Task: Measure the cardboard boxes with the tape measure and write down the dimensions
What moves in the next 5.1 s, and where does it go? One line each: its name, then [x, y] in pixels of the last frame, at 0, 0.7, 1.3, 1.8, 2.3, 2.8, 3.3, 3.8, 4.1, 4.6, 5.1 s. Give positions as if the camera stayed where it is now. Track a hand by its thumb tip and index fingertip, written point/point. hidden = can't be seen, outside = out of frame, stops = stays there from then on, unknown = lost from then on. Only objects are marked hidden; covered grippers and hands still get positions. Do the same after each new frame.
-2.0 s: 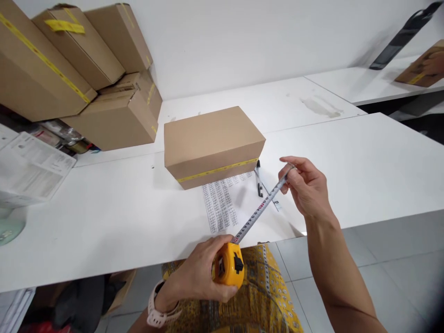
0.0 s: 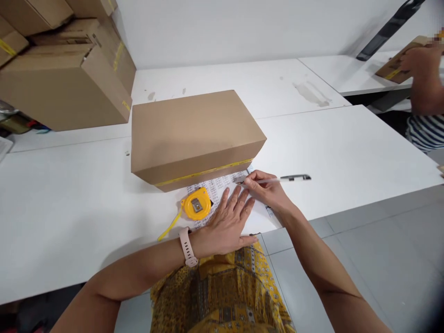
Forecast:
black and clear pen: [275, 179] [268, 167] [265, 169] [265, 168] [266, 167] [267, 167] stops
right hand: [244, 181]/[244, 185] [245, 173]/[252, 178] [244, 175]/[249, 179] [244, 175]/[250, 179] [244, 173]/[251, 178] stops

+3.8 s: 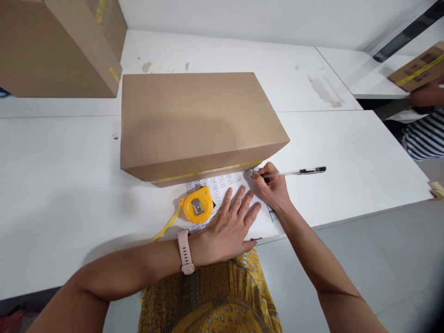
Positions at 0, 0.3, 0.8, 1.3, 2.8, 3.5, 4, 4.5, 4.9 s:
yellow tape measure: [197, 205] [197, 205] [197, 205] [197, 205] [197, 205] [197, 205] [197, 205] [204, 209] [215, 229]
black and clear pen: [287, 173] [293, 172] [288, 169] [286, 170] [289, 170] [288, 170] [281, 181] [253, 179] [253, 179]
right hand: [253, 174]/[260, 179] [257, 170]/[263, 176] [255, 171]/[262, 177] [254, 171]/[261, 178] [255, 171]/[262, 177] [255, 170]/[263, 177] [276, 163]/[269, 159] [294, 167]/[290, 150] [242, 221]/[230, 207]

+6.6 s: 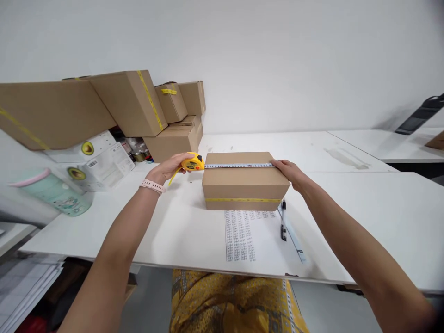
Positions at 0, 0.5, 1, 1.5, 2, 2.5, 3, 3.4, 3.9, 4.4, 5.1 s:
yellow tape measure: [192, 164] [192, 161] [192, 163] [232, 250] [258, 236] [232, 237] [195, 200] [207, 193] [255, 238] [259, 247] [255, 259]
cardboard box with yellow tape stripe: [244, 180] [244, 180] [244, 180] [244, 180] [244, 180] [244, 180] [244, 179] [245, 164] [244, 164] [244, 164] [244, 178]
left hand: [197, 156]/[198, 161] [196, 153]/[198, 158] [196, 155]/[198, 160] [237, 245]/[244, 226] [260, 217]/[267, 220] [242, 232]/[236, 213] [198, 193]/[200, 187] [217, 191]/[212, 180] [263, 235]/[258, 225] [271, 248]/[264, 232] [271, 283]/[261, 248]
right hand: [270, 160]/[272, 166] [270, 160]/[273, 167] [270, 160]/[275, 170] [256, 139]/[259, 148] [241, 153]/[251, 154] [266, 126]/[265, 136] [289, 161]/[279, 160] [270, 136]/[271, 144] [268, 137]/[259, 136] [263, 141]/[252, 137] [264, 156]/[264, 152]

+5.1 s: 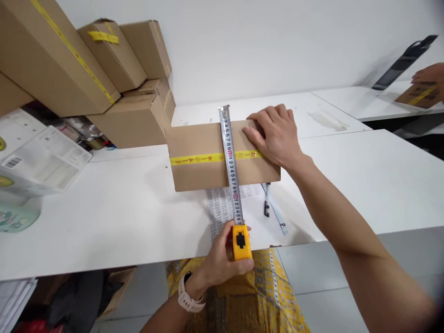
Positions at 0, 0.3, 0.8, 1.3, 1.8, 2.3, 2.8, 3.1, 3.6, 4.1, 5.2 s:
yellow tape measure: [241, 243] [242, 246] [241, 245] [255, 295] [225, 247] [201, 146] stops
black and clear pen: [267, 199] [267, 199] [267, 199] [267, 199] [267, 199] [270, 192] [288, 193] [322, 219] [264, 196] stops
cardboard box with yellow tape stripe: [223, 157] [220, 168] [219, 159] stops
left hand: [258, 268]/[247, 230] [254, 268]/[247, 229] [255, 273]/[247, 233] outside/[247, 247] [233, 263]/[206, 216] [207, 156]/[204, 136] [236, 240]/[239, 206] [243, 241]/[243, 205] [245, 227]/[242, 207] [241, 221]/[241, 208] [241, 219]/[241, 208]
right hand: [244, 127]/[244, 122] [248, 164]/[250, 152] [256, 160]/[250, 153] [293, 185]/[289, 177] [267, 206]/[263, 199] [261, 199]/[264, 198] [291, 199]/[286, 192] [322, 209]/[331, 221] [265, 184]/[261, 199] [247, 196]/[254, 201] [245, 197]/[254, 203]

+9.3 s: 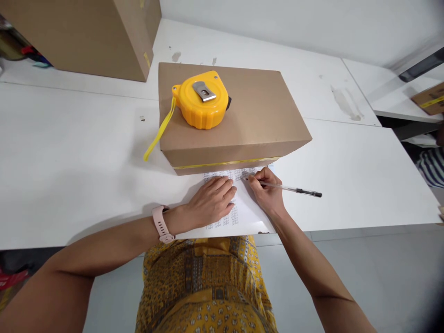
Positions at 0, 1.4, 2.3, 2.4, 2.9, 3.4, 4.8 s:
yellow tape measure: [203, 100] [259, 148] [103, 89] [103, 92] [121, 93] [135, 116] [272, 199]
black and clear pen: [284, 188] [339, 236] stops
left hand: [233, 201]/[235, 191] [339, 188]/[289, 146] [64, 45]/[104, 75] [67, 50]/[104, 77] [95, 61]/[124, 78] [120, 139]/[148, 127] [382, 259]/[304, 209]
right hand: [251, 176]/[258, 184] [372, 186]/[330, 166] [294, 85]/[301, 98] [288, 89]/[295, 100] [280, 90]/[275, 110] [297, 75]/[299, 97] [273, 53]/[260, 75]

